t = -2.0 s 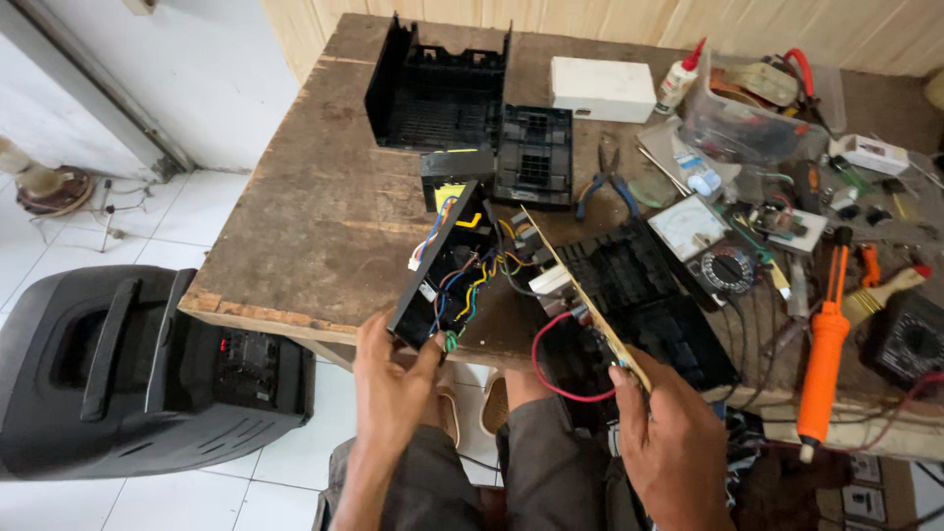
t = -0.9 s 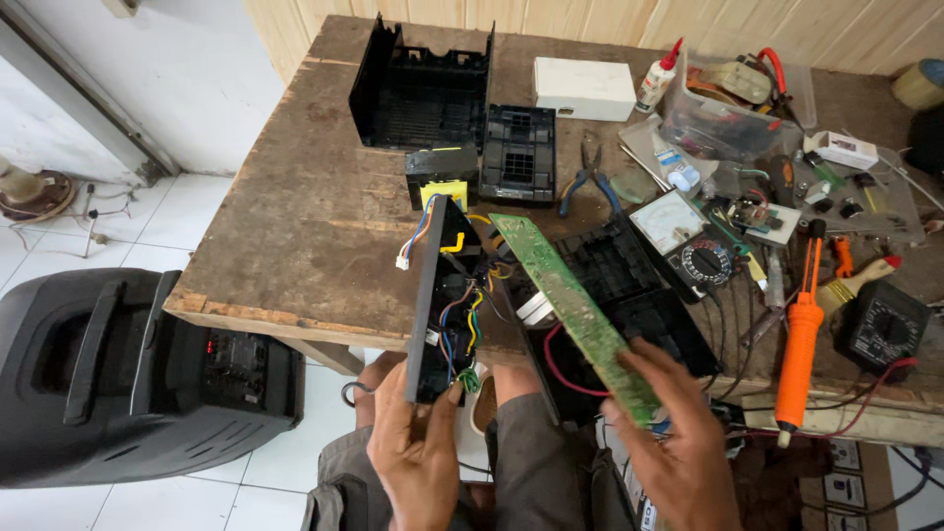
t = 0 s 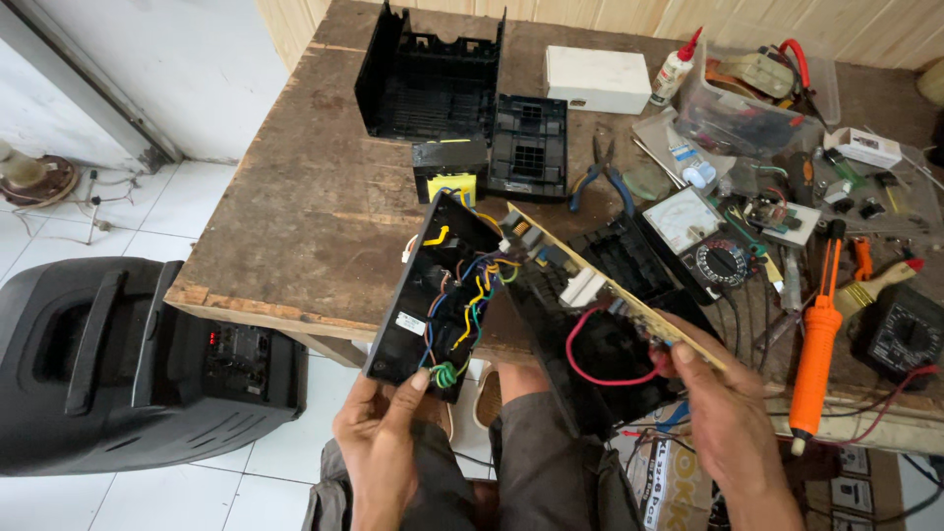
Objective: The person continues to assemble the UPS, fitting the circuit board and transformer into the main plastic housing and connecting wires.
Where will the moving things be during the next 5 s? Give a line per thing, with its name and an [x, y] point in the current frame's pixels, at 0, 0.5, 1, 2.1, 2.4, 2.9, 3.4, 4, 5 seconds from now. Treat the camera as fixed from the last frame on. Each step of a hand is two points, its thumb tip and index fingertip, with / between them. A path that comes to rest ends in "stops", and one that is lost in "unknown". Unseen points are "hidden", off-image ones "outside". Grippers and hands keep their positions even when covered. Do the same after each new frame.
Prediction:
green and tan circuit board: [611, 292] [606, 291] [589, 323] [572, 288] [571, 275] [569, 286] [573, 306] [592, 290] [551, 312]
black rear panel with wires: [434, 295] [446, 297] [458, 319] [472, 326] [454, 309] [446, 296] [436, 295] [452, 280] [494, 248]
black ribbed UPS housing half: [612, 327] [612, 327] [612, 327] [612, 327] [612, 327] [612, 327] [621, 361] [613, 312] [613, 312]
left hand: [427, 385]/[412, 369] [453, 400]/[424, 370] [472, 409]/[439, 380] [476, 388]/[477, 346] [477, 341]/[445, 316] [458, 351]/[464, 322] [451, 374]/[457, 315] [446, 329]/[462, 290] [468, 284]/[510, 242]
right hand: [678, 359]/[664, 326] [668, 366]/[664, 324] [607, 429]/[626, 356] [633, 347]/[634, 333] [642, 332]/[627, 312] [672, 419]/[677, 409] [636, 421]/[633, 404] [636, 359]/[646, 319] [547, 390]/[577, 323]

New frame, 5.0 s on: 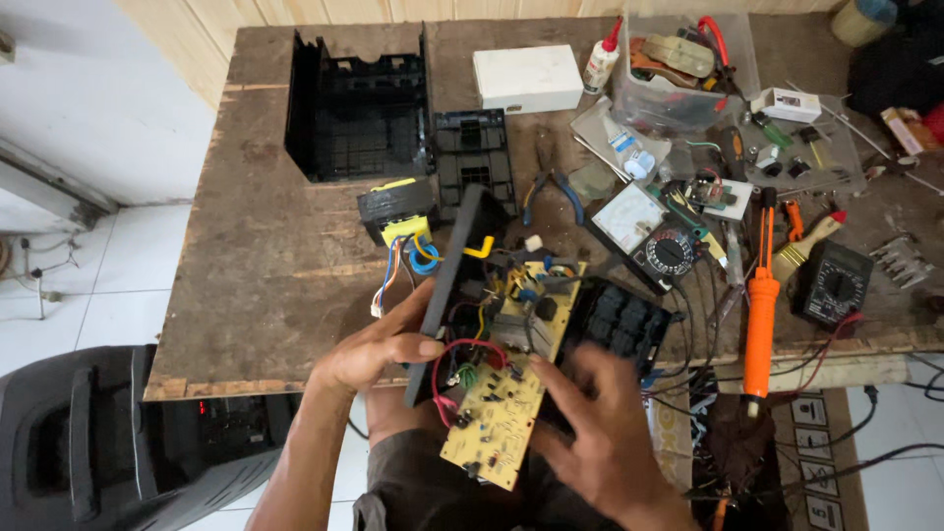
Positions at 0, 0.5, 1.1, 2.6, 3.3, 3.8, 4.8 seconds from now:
green and tan circuit board: [513, 381] [675, 356] [597, 400] [560, 391] [560, 394] [562, 400] [544, 422]
black rear panel with wires: [454, 292] [461, 321] [457, 320] [440, 314] [420, 349] stops
left hand: [434, 360]/[467, 294] [425, 379]/[473, 330] [434, 387]/[459, 336] [414, 343]/[415, 303] [479, 406]/[491, 422] [472, 406]/[488, 432] [470, 409]/[494, 408]
right hand: [526, 433]/[541, 371] [699, 316]/[673, 346] [664, 455]/[648, 453] [611, 452]/[601, 441] [611, 435]/[599, 411] [613, 444]/[605, 426] [602, 465]/[605, 444]

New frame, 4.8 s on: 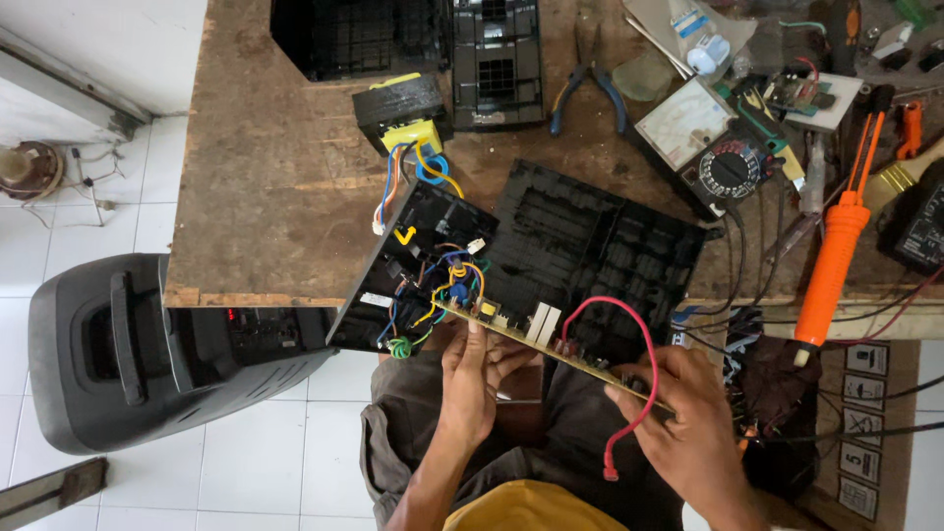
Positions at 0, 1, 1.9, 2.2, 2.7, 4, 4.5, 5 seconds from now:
green and tan circuit board: [549, 351] [536, 327] [537, 321] [543, 329] [543, 339] [544, 322] [589, 320] [568, 326]
black ribbed UPS housing half: [590, 263] [579, 250] [599, 244] [621, 245] [626, 222] [657, 234] [661, 234] [627, 236]
left hand: [477, 331]/[504, 331] [494, 318]/[498, 314] [488, 307]/[494, 287] [491, 318]/[508, 303] [475, 348]/[480, 313] [465, 364]/[426, 333] [648, 340]/[637, 334] [632, 340]/[633, 336]
right hand: [611, 399]/[617, 379] [655, 373]/[626, 345] [631, 380]/[649, 331] [636, 384]/[657, 324] [651, 377]/[658, 323] [616, 365]/[639, 325] [621, 357]/[642, 315] [614, 354]/[634, 313]

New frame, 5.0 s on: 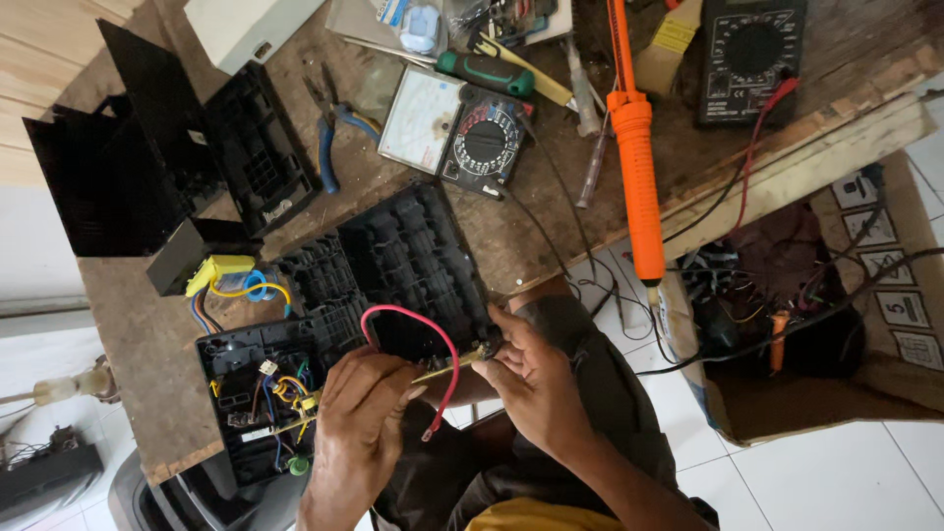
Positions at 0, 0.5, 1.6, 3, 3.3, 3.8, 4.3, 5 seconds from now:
green and tan circuit board: [376, 392] [387, 386] [323, 407] [339, 409] [350, 404] [342, 405] [351, 398] [364, 396]
black rear panel with wires: [261, 406] [261, 406] [237, 409] [189, 423] [259, 355] [77, 441] [180, 362] [217, 411]
black ribbed UPS housing half: [383, 283] [381, 283] [289, 338] [295, 336] [308, 328] [297, 332] [304, 328] [308, 336]
left hand: [411, 393]/[423, 382] [369, 421]/[372, 398] [291, 473]/[260, 472] [143, 347]/[124, 326] [207, 244]/[223, 218] [115, 421]/[14, 347] [231, 451]/[220, 323] [226, 418]/[250, 371]
right hand: [477, 372]/[487, 317] [483, 367]/[496, 317] [350, 426]/[310, 413] [353, 415]/[328, 421] [363, 408]/[337, 419] [351, 413]/[332, 423] [364, 402]/[340, 414] [376, 397]/[357, 403]

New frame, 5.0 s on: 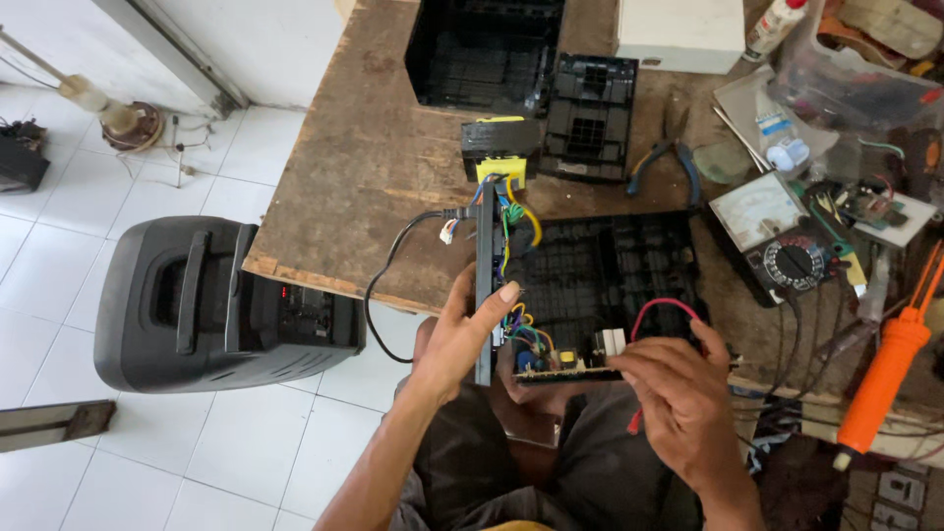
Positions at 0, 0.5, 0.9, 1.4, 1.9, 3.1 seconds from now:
green and tan circuit board: [612, 366] [646, 366] [672, 372] [665, 376] [663, 384] [664, 390]
black rear panel with wires: [488, 280] [503, 308] [499, 310] [502, 317] [492, 318] [517, 313]
black ribbed UPS housing half: [608, 288] [637, 289] [651, 294] [661, 295] [653, 298] [659, 308]
left hand: [510, 294]/[492, 265] [534, 338]/[508, 303] [525, 347]/[515, 311] [520, 354]/[511, 340] [507, 348]/[502, 333] [538, 343]/[519, 313]
right hand: [633, 376]/[611, 367] [663, 377]/[644, 371] [771, 428]/[768, 412] [649, 394]/[658, 374] [633, 407]/[656, 384] [634, 408]/[653, 389]

